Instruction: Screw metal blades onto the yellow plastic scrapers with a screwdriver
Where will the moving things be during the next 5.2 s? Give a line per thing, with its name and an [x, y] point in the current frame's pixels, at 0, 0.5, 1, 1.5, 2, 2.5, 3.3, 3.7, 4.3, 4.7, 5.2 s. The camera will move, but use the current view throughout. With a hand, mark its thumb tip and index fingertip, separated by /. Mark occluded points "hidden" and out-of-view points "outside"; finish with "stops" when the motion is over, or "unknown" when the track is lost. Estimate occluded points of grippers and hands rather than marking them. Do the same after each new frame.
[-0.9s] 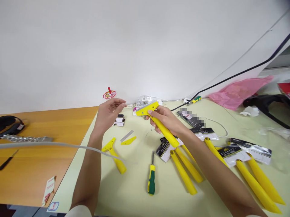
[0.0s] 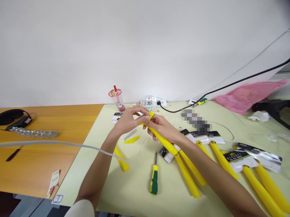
yellow scraper with metal blade: [158, 134] [158, 135] [158, 136] [157, 137] [157, 136] [157, 131] [156, 123] [154, 121] [151, 118] [154, 115] [133, 114]
left hand: [150, 117]/[149, 118] [152, 117]/[149, 116] [150, 119]/[150, 110] [150, 120]/[149, 116] [151, 118]/[150, 112] [147, 109]/[147, 110] [156, 119]/[157, 110] [160, 124]/[158, 106] [153, 118]/[163, 101] [153, 119]/[168, 100] [135, 113]/[139, 96]
right hand: [141, 119]/[146, 125] [140, 122]/[145, 125] [139, 125]/[144, 127] [139, 126]/[143, 128] [139, 125]/[144, 127] [145, 116]/[148, 118] [153, 109]/[153, 112] [154, 109]/[155, 110] [155, 115]/[153, 106] [162, 114]/[158, 112] [166, 111]/[161, 110]

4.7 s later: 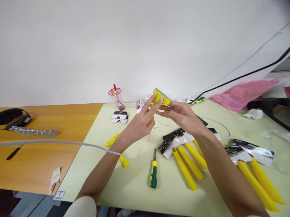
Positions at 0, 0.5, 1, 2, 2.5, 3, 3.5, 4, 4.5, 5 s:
yellow scraper with metal blade: [153, 112] [133, 111] [122, 129] [125, 131] [122, 131] [133, 135] [143, 143] [144, 146] stops
small metal screw: hidden hidden hidden [173, 124] [160, 113] [177, 98] [166, 107] [147, 130] hidden hidden
left hand: [152, 116]/[166, 98] [135, 110]/[138, 94] [122, 130]/[123, 114] [123, 134]/[124, 115] [122, 133]/[122, 114] [133, 137]/[134, 119] [142, 148]/[146, 127] [145, 151]/[150, 131] [146, 152]/[150, 134] [146, 151]/[149, 133]
right hand: [160, 111]/[157, 108] [164, 108]/[160, 107] [182, 124]/[182, 125] [175, 125]/[175, 126] [162, 114]/[162, 115] [176, 96]/[175, 101] [167, 107]/[171, 103] [150, 130]/[149, 133] [150, 132]/[149, 135] [150, 130]/[147, 134]

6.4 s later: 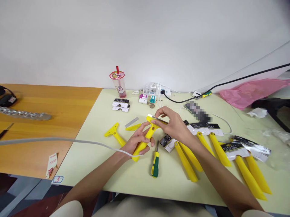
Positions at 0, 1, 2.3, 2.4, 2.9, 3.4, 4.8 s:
yellow scraper with metal blade: [148, 136] [139, 126] [131, 130] [132, 131] [134, 130] [135, 131] [125, 125]
green and yellow screwdriver: [155, 162] [155, 162] [160, 148] [167, 134] [175, 90] [146, 103] [137, 104]
yellow scraper in card sleeve: [182, 156] [201, 162] [194, 164] stops
yellow scraper in card sleeve: [187, 151] [203, 157] [205, 155] stops
left hand: [151, 142]/[153, 123] [141, 130]/[142, 113] [133, 130]/[133, 117] [135, 131]/[135, 118] [135, 133]/[136, 117] [136, 134]/[139, 119] [130, 126]/[127, 111]
right hand: [153, 119]/[157, 117] [184, 153]/[188, 132] [163, 147]/[154, 146] [165, 135]/[161, 129] [168, 93]/[189, 70] [144, 108]/[144, 89] [133, 107]/[129, 101]

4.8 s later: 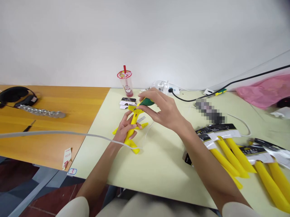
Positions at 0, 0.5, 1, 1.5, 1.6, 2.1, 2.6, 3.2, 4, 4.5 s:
yellow scraper with metal blade: [133, 124] [144, 132] [142, 133] [143, 132] [143, 132] [140, 130] [140, 130] [141, 131] [141, 130] [137, 128]
left hand: [138, 125]/[134, 110] [147, 132]/[145, 118] [145, 132]/[145, 118] [145, 132]/[145, 119] [145, 131]/[144, 119] [143, 130]/[141, 117] [143, 130]/[141, 117] [145, 131]/[142, 117] [144, 131]/[143, 118] [140, 127]/[138, 114]
right hand: [142, 106]/[137, 100] [143, 109]/[135, 100] [145, 112]/[134, 94] [148, 108]/[137, 95] [148, 108]/[137, 98] [152, 110]/[137, 96] [149, 110]/[138, 99] [144, 110]/[141, 101] [148, 110]/[141, 101] [145, 109]/[139, 105]

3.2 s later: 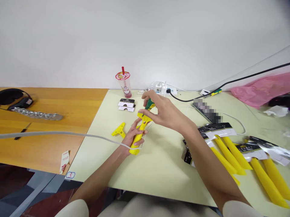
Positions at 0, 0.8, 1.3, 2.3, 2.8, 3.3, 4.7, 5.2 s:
yellow scraper with metal blade: [140, 131] [140, 131] [136, 128] [139, 124] [127, 123] [130, 126] [136, 129] [134, 128]
green and yellow screwdriver: [149, 105] [149, 106] [145, 106] [183, 131] [191, 125] [220, 170] [201, 180] [211, 157]
yellow scraper in card sleeve: [205, 165] [205, 165] [205, 165] [205, 165] [205, 165] [213, 184] [194, 176] [194, 176]
yellow scraper in card sleeve: [219, 156] [219, 156] [219, 156] [219, 156] [219, 156] [219, 156] [198, 167] [207, 158]
left hand: [144, 131]/[141, 118] [143, 131]/[142, 119] [139, 128]/[137, 115] [143, 123]/[140, 103] [131, 123]/[126, 107] [133, 127]/[129, 110] [140, 131]/[137, 116] [138, 130]/[135, 116]
right hand: [143, 110]/[140, 101] [147, 111]/[140, 101] [144, 110]/[138, 106] [169, 129]/[172, 131] [187, 128]/[187, 126] [200, 175]/[207, 153] [192, 175]/[187, 167] [199, 155]/[199, 153]

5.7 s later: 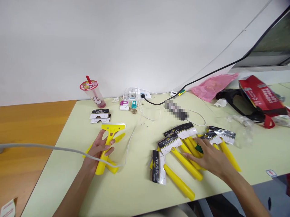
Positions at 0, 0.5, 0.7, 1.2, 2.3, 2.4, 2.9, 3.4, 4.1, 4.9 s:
yellow scraper with metal blade: [107, 145] [108, 145] [108, 145] [109, 145] [107, 145] [106, 146] [105, 145] [102, 145] [73, 144] [58, 144]
green and yellow screwdriver: [199, 149] [200, 153] [201, 154] [215, 153] [196, 113] [183, 109] [186, 104] [195, 103] [140, 102] [107, 102]
yellow scraper in card sleeve: [187, 149] [188, 153] [192, 156] [200, 159] [183, 156] stops
yellow scraper in card sleeve: [192, 146] [195, 153] [198, 155] [207, 155] [191, 152] [191, 152] [191, 152] [191, 152] [191, 152] hidden
dark smartphone: [177, 110] [177, 110] [177, 110] [177, 110] [177, 110] [175, 109] [178, 106] [185, 105] [180, 108] [170, 113]
left hand: [111, 146]/[108, 130] [112, 146]/[108, 129] [112, 146]/[109, 130] [113, 146]/[110, 130] [110, 146]/[107, 129] [109, 145]/[105, 128] [109, 145]/[106, 125] [106, 146]/[103, 125] [78, 148]/[62, 127] [62, 146]/[43, 128]
right hand: [185, 150]/[193, 139] [187, 154]/[197, 149] [190, 157]/[199, 151] [203, 155]/[209, 152] [184, 119]/[192, 114] [173, 118]/[181, 111] [179, 110]/[186, 109] [186, 107]/[197, 107] [132, 108]/[136, 105] [107, 115]/[107, 106]

